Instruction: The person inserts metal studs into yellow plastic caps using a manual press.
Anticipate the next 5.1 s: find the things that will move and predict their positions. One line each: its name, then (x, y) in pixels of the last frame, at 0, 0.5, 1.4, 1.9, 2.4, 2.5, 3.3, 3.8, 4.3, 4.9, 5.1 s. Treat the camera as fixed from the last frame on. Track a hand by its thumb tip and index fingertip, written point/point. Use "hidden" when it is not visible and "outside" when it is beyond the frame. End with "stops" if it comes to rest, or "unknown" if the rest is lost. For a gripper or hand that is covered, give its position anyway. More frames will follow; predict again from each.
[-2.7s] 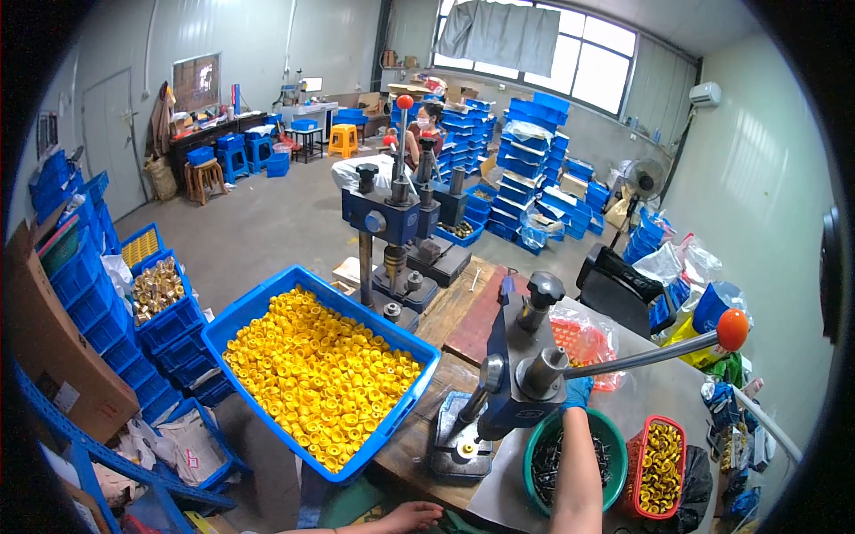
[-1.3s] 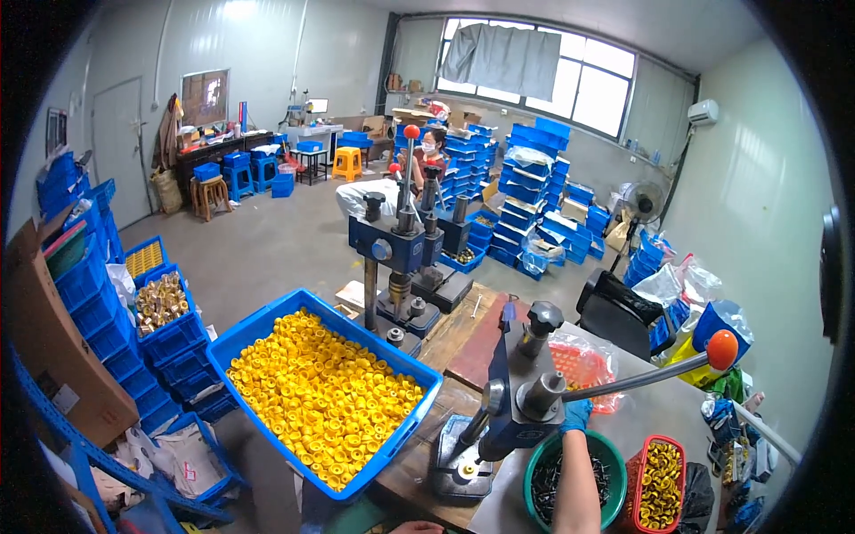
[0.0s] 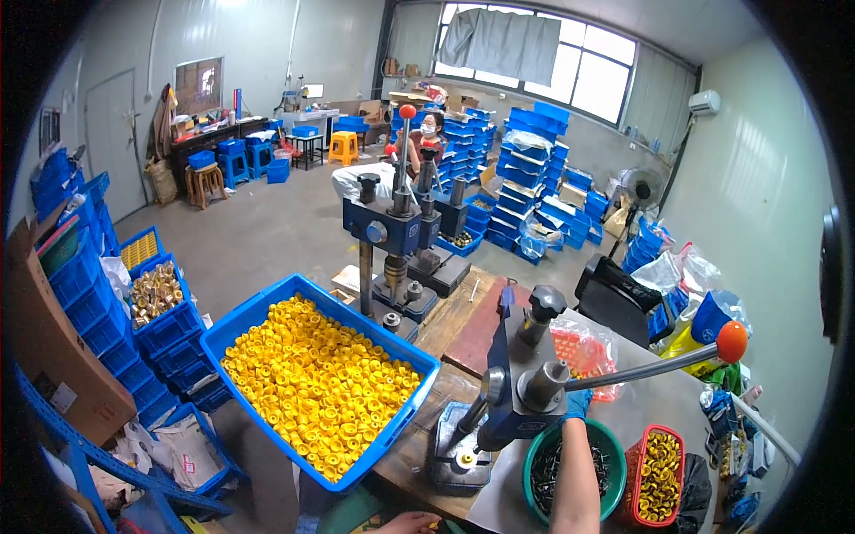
steel press lever with red knob: (663, 366) (663, 366) (663, 366) (663, 366) (663, 366) (663, 366) (604, 471) (664, 358) stops
yellow plastic cap: (433, 525) (435, 525) (419, 524) (424, 526) (428, 528) (425, 528) (436, 528) (440, 492) (463, 453) stops
dark metal stud: hidden hidden hidden (593, 464) (480, 457) (474, 456) (472, 452) (472, 452) hidden hidden hidden
yellow cap with black ring: hidden hidden hidden hidden hidden hidden hidden hidden (498, 459) (477, 456) (471, 453)
left hand: (437, 516)/(442, 521) (438, 517)/(444, 519) (422, 515)/(427, 516) (425, 519)/(431, 520) (428, 519)/(433, 520) (425, 520)/(430, 521) (437, 521)/(442, 522) (441, 493)/(444, 485) (462, 461)/(463, 444) (442, 467)/(440, 450) (444, 468)/(442, 451)
right hand: (564, 378)/(561, 387) (564, 380)/(564, 388) (536, 430)/(543, 413) (591, 469)/(595, 465) (487, 457)/(487, 454) (483, 456)/(485, 454) outside/(637, 484) (566, 413)/(568, 391) (491, 458)/(499, 444) (470, 461)/(477, 445) (465, 461)/(469, 444)

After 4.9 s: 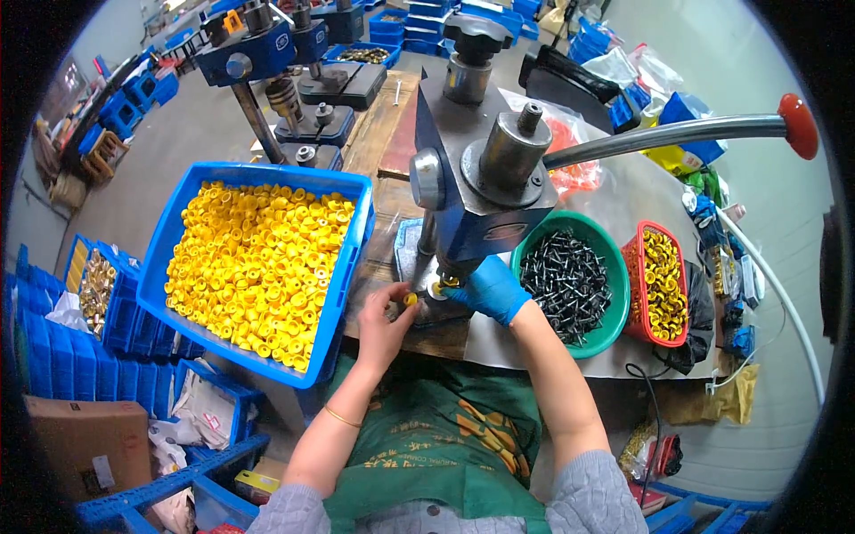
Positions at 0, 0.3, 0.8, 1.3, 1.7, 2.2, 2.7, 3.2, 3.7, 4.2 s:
steel press lever with red knob: (681, 132) (681, 132) (680, 140) (655, 238) (680, 144) stops
yellow plastic cap: (410, 299) (414, 300) (419, 301) (417, 295) (416, 285) (447, 291) (440, 290) stops
dark metal stud: hidden hidden hidden hidden hidden hidden hidden (467, 285) (464, 289) (474, 304)
left hand: (416, 308)/(406, 288) (419, 309)/(409, 289) (427, 311)/(419, 292) (422, 303)/(417, 290) (419, 294)/(413, 282) (439, 304)/(439, 290) (347, 286)/(344, 271) (237, 295)/(245, 283) (255, 288)/(259, 278) (254, 276)/(257, 271)
right hand: (445, 291)/(447, 269) (439, 292)/(438, 269) (706, 179)/(732, 147) (672, 308)/(673, 274) (447, 293)/(452, 280) (576, 208)/(579, 198) (593, 262)/(591, 250) (495, 292)/(488, 282) (494, 297)/(486, 287) (497, 302)/(491, 292)

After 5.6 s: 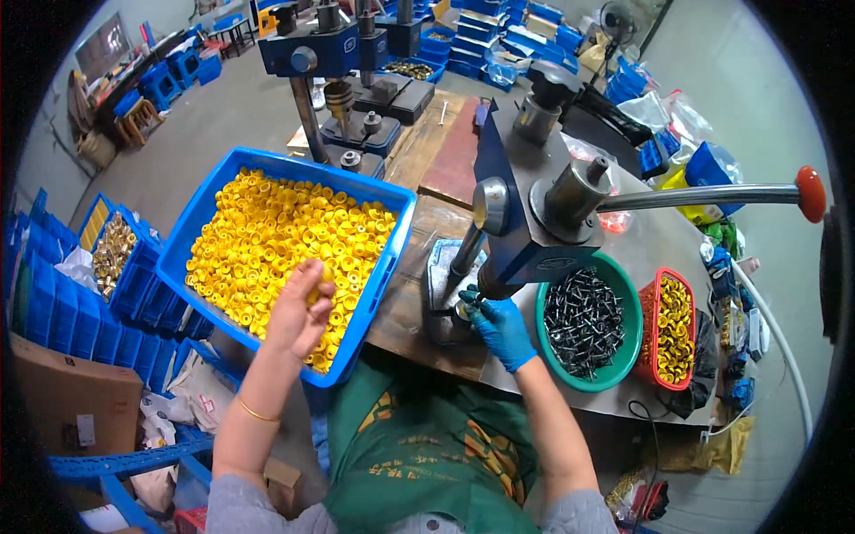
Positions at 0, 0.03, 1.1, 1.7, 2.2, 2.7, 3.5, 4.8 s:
handful of yellow plastic caps: (322, 278) (324, 284) (422, 327) (453, 310) (421, 316) (420, 320) (425, 316) (426, 304)
yellow cap with black ring: hidden hidden hidden (502, 308) (464, 304) (463, 307) (463, 307) hidden
left hand: (309, 266)/(314, 263) (317, 272)/(322, 267) (427, 317)/(433, 308) (462, 316)/(461, 299) (437, 321)/(432, 305) (433, 324)/(430, 309) (438, 307)/(440, 297) (444, 307)/(438, 296)
right hand: (476, 311)/(478, 305) (482, 310)/(486, 306) (548, 290)/(546, 280) (490, 311)/(502, 291) (461, 316)/(469, 300) (670, 221)/(661, 191) (580, 284)/(581, 279) (528, 295)/(525, 291)

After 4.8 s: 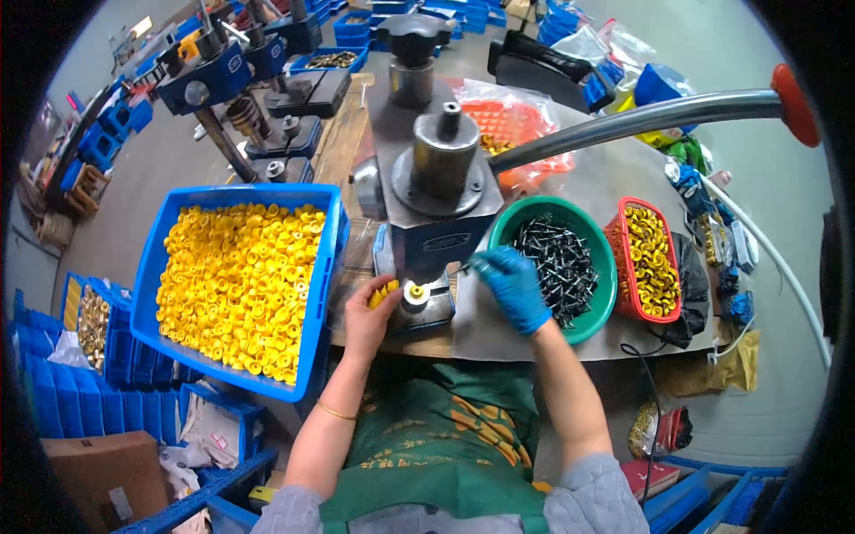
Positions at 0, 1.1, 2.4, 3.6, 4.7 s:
steel press lever with red knob: (651, 116) (651, 116) (651, 116) (661, 156) (656, 116)
handful of yellow plastic caps: (382, 294) (372, 312) (401, 292) (389, 303) (396, 293)
dark metal stud: (466, 266) (418, 284) hidden hidden hidden
yellow cap with black ring: hidden hidden (450, 278) (423, 286) hidden
left hand: (400, 293)/(393, 282) (389, 310)/(384, 298) (415, 298)/(406, 284) (405, 304)/(398, 292) (410, 295)/(403, 284)
right hand: (483, 261)/(480, 257) (633, 148)/(610, 110) (440, 290)/(443, 268) (734, 246)/(726, 187) (479, 184)/(487, 166)

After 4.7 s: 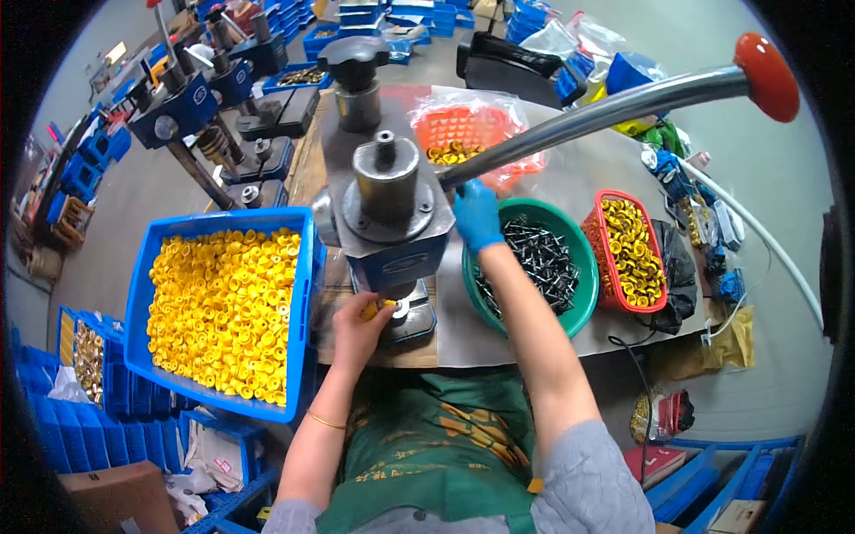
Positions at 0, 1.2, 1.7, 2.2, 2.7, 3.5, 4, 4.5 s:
steel press lever with red knob: (615, 111) (615, 111) (615, 111) (550, 302) (610, 102) (610, 102) (610, 102) (585, 272)
handful of yellow plastic caps: (375, 308) (358, 334) (366, 336) (373, 332) (368, 330) (373, 308) (361, 321) (367, 316)
yellow cap with black ring: hidden hidden hidden hidden hidden (420, 296) (403, 298) (402, 298)
left hand: (389, 309)/(381, 299) (357, 317)/(361, 310) (364, 318)/(367, 310) (371, 314)/(375, 307) (375, 313)/(375, 304) (393, 311)/(382, 296) (379, 321)/(369, 309) (384, 311)/(383, 303)
right hand: (448, 193)/(455, 173) (406, 299)/(414, 297) (422, 285)/(422, 279) (592, 393)/(593, 301) (501, 242)/(498, 233) (414, 307)/(424, 282) (406, 311)/(418, 305) (656, 242)/(663, 185)

